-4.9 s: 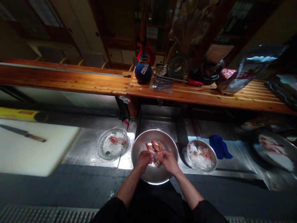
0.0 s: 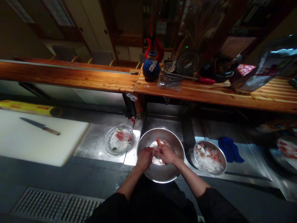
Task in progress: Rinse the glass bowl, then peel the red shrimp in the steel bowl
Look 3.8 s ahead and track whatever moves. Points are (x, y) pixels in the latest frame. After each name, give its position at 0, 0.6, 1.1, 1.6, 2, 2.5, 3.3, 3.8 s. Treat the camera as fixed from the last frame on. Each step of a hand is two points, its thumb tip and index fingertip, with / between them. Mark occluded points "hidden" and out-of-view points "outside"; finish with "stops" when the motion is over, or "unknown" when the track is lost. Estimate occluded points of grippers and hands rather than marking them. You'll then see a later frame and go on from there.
left hand: (152, 154)/(155, 150) (158, 149)/(158, 148) (156, 149)/(157, 153) (157, 150)/(157, 155) (158, 150)/(160, 155) (160, 151)/(159, 148) (160, 149)/(160, 151) (158, 152)/(158, 150)

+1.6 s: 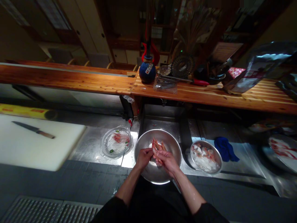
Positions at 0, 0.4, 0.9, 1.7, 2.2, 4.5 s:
left hand: (154, 151)/(155, 156) (156, 151)/(158, 156) (157, 151)/(157, 149) (157, 149)/(157, 152) (155, 153)/(156, 151) (155, 155)/(155, 155)
right hand: (156, 153)/(155, 154) (157, 148)/(158, 151) (156, 152)/(156, 145) (156, 147)/(155, 146) (156, 152)/(157, 153) (154, 154)/(154, 155)

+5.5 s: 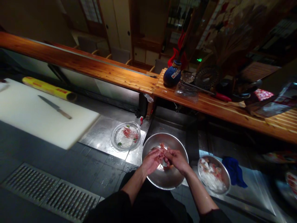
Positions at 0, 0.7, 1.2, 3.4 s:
red shrimp: (163, 154) (148, 149) hidden hidden
left hand: (162, 151)/(162, 151) (149, 150)/(150, 151) (167, 155)/(168, 148) (162, 145)/(161, 151)
right hand: (163, 151)/(165, 158) (144, 142)/(146, 145) (211, 159)/(211, 158) (166, 164)/(163, 165)

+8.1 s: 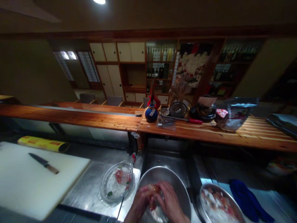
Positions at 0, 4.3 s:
right hand: (157, 191)/(155, 187) (159, 188)/(157, 201)

